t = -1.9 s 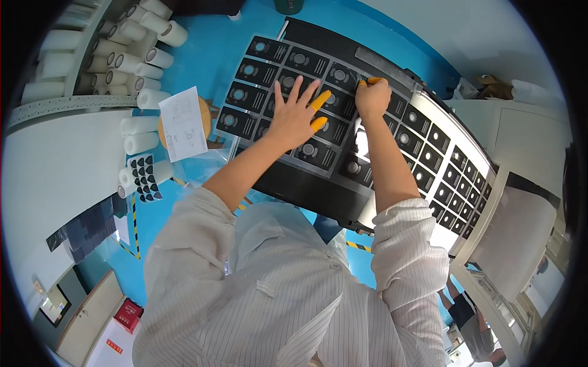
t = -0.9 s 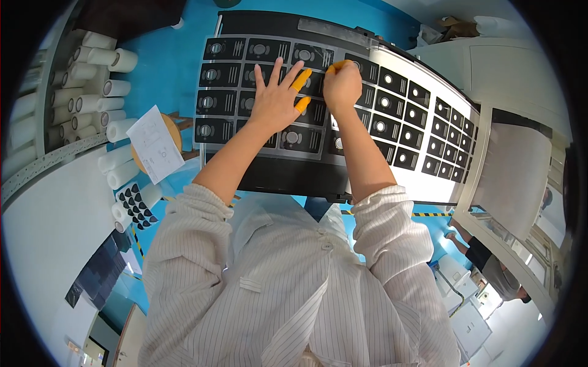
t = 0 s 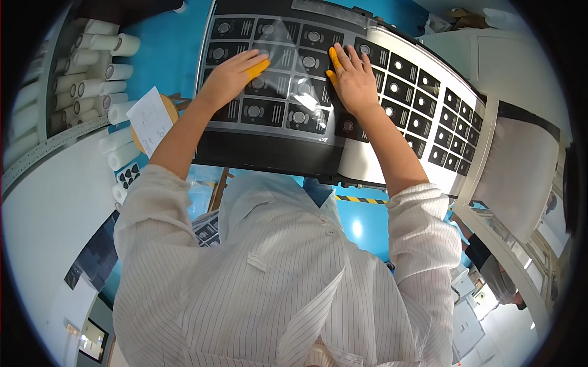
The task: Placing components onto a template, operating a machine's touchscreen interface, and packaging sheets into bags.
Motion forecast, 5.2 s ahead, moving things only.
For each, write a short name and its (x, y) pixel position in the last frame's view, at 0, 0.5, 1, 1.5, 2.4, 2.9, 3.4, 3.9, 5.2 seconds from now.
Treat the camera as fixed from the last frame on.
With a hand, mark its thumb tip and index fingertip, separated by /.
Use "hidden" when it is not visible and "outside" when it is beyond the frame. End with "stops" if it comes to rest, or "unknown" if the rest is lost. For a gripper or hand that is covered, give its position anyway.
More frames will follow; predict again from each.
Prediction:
sheet of twelve black printed panels: (271, 72) (266, 72) (271, 71) (274, 71) (270, 68) (269, 68) (273, 78) (290, 83) (290, 83)
sheet of twelve black printed panels: (208, 231) (208, 231) (208, 231) (208, 231) (208, 231) (208, 231) (208, 231) (208, 242) (148, 96)
clear plastic film: (278, 73) (282, 78) (267, 81) (245, 81) (198, 101) (184, 111) (114, 197) (159, 206) hidden
left hand: (249, 73)/(265, 62) (294, 89)/(314, 75) (257, 100)/(269, 90) (220, 99)/(233, 88) (162, 132)/(174, 119) (146, 143)/(154, 129) (119, 225)/(115, 225) (194, 221)/(192, 218) (74, 112)/(76, 104)
right hand: (332, 74)/(338, 56) (326, 97)/(329, 66) (338, 110)/(335, 72) (305, 91)/(302, 52) (292, 92)/(289, 46) (263, 83)/(257, 43) (260, 83)/(247, 43) (211, 143)/(191, 131) (208, 140)/(207, 134)

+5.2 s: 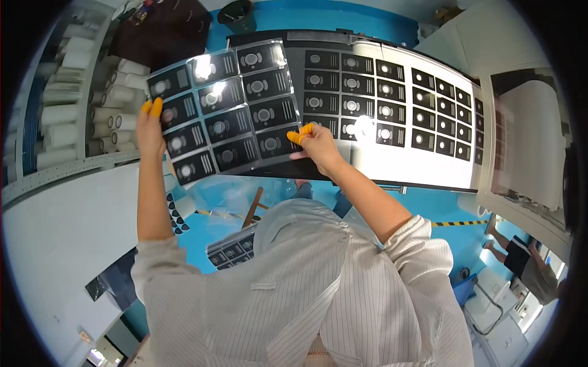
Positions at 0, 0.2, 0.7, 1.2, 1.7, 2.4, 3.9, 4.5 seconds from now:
sheet of twelve black printed panels: (223, 110) (238, 100) (245, 98) (248, 100) (265, 97) (245, 99) (258, 98) (257, 100)
clear plastic film: hidden hidden hidden hidden (259, 98) (247, 96) (245, 108) (231, 114)
left hand: (156, 108)/(156, 101) (186, 84)/(187, 79) (196, 81)/(198, 74) (217, 83)/(210, 71) (279, 95)/(275, 76) (277, 84)/(275, 74) (219, 113)/(232, 103) (197, 118)/(209, 110)
right hand: (297, 142)/(295, 138) (294, 130)/(295, 126) (298, 131)/(302, 130) (298, 118)/(308, 114) (311, 50)/(315, 47) (281, 80)/(286, 72) (316, 114)/(313, 87) (278, 108)/(269, 79)

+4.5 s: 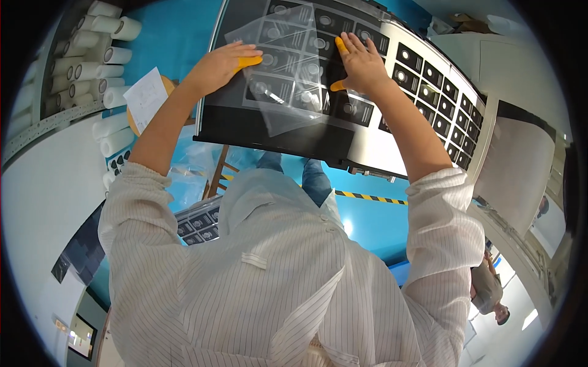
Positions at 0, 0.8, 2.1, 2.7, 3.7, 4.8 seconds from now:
sheet of twelve black printed panels: (311, 61) (318, 63) (346, 71) stops
sheet of twelve black printed panels: (201, 224) (201, 224) (182, 243) (191, 250) (100, 293) (199, 42)
clear plastic film: (280, 69) (252, 73) (158, 181) hidden hidden hidden
left hand: (238, 63)/(257, 57) (196, 73)/(214, 67) (183, 202)/(177, 199) (206, 209)/(206, 204) (102, 203)/(98, 184) (169, 6)/(171, 6)
right hand: (347, 81)/(344, 45) (313, 70)/(316, 36) (250, 95)/(230, 69) (238, 195)/(226, 186) (162, 203)/(150, 183) (274, 103)/(277, 101)

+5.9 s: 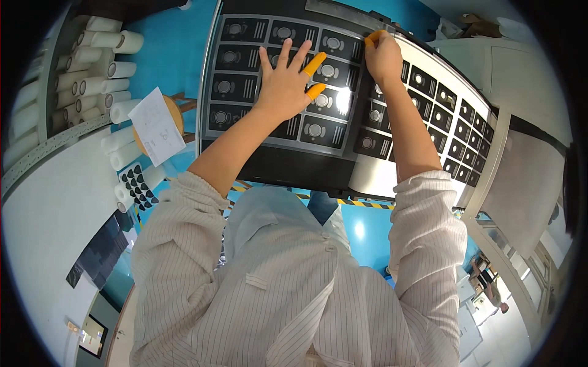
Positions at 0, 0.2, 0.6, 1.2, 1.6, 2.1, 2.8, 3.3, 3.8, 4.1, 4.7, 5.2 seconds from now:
sheet of twelve black printed panels: (283, 81) (284, 81) (290, 80) (289, 77) (288, 77) (292, 76) (299, 81) (309, 75) (311, 78) (310, 81) (327, 76) (339, 81)
clear plastic film: (283, 81) (283, 80) (289, 79) (292, 79) (291, 82) (293, 83) (265, 95) (229, 96) (221, 104) (214, 112) (172, 133) (105, 167)
left hand: (318, 88)/(304, 77) (318, 90)/(305, 79) (321, 78)/(323, 52) (279, 74)/(293, 66) (299, 98)/(311, 80) (296, 105)/(312, 100) (239, 102)/(254, 96) (187, 114)/(198, 106) (178, 118)/(190, 107) (165, 127)/(180, 116) (121, 170)/(124, 158) (87, 185)/(83, 175)
right hand: (368, 42)/(372, 38) (363, 45)/(366, 41) (332, 73)/(332, 63) (366, 82)/(364, 61) (356, 110)/(361, 77) (361, 117)/(363, 81) (322, 104)/(319, 59) (327, 103)/(323, 63) (292, 93)/(285, 55) (293, 95)/(287, 54) (290, 96)/(286, 55) (182, 93)/(187, 64)

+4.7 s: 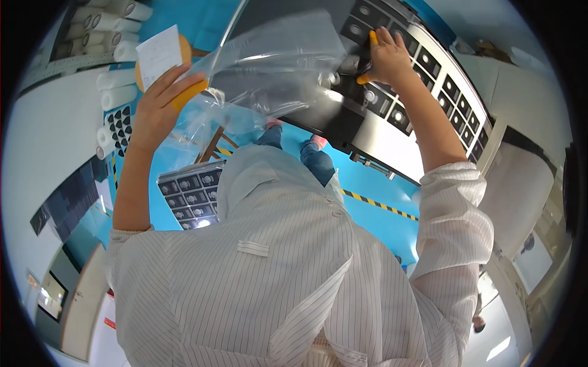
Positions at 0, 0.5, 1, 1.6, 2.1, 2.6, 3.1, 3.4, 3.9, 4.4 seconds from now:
sheet of twelve black printed panels: (390, 69) (399, 80) stops
clear plastic film: (271, 69) (176, 80) (192, 80) (101, 128) hidden hidden hidden hidden hidden hidden
single black printed panel: hidden (196, 37) (245, 31) (360, 67) (362, 64) (363, 66) (367, 68) stops
left hand: (180, 93)/(192, 79) (126, 103)/(128, 86) (134, 118)/(134, 104) (108, 163)/(109, 156) (129, 130)/(116, 133) (330, 77)/(327, 70) (335, 72)/(343, 63) (324, 94)/(321, 89) (333, 91)/(329, 86) (332, 102)/(330, 97)
right hand: (372, 77)/(377, 42) (284, 35)/(297, 9) (248, 34)/(261, 25) (386, 80)/(382, 74) (386, 75)/(389, 77) (383, 74)/(389, 76) (358, 96)/(365, 79) (353, 97)/(359, 77) (364, 81)/(360, 73) (361, 80)/(363, 74)

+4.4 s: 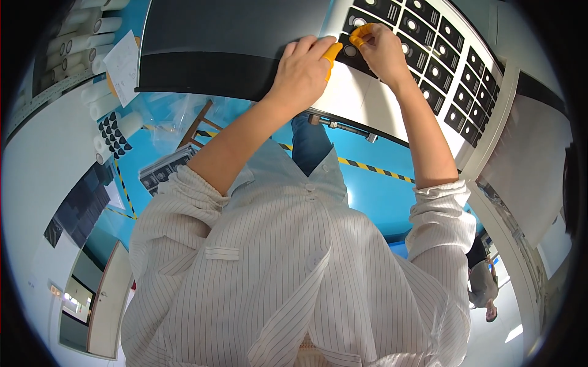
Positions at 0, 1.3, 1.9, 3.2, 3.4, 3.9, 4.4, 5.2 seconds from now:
sheet of twelve black printed panels: (168, 172) (150, 203) (112, 227) outside outside outside outside outside
left hand: (325, 68)/(322, 63) (183, 160)/(183, 152) (128, 214)/(115, 221) outside outside (294, 19)/(283, 8) outside (242, 2)/outside
right hand: (359, 40)/(360, 33) (217, 143)/(208, 138) (145, 212)/(132, 208) (340, 44)/(347, 47) (334, 40)/(350, 42) outside outside (351, 39)/(352, 4)

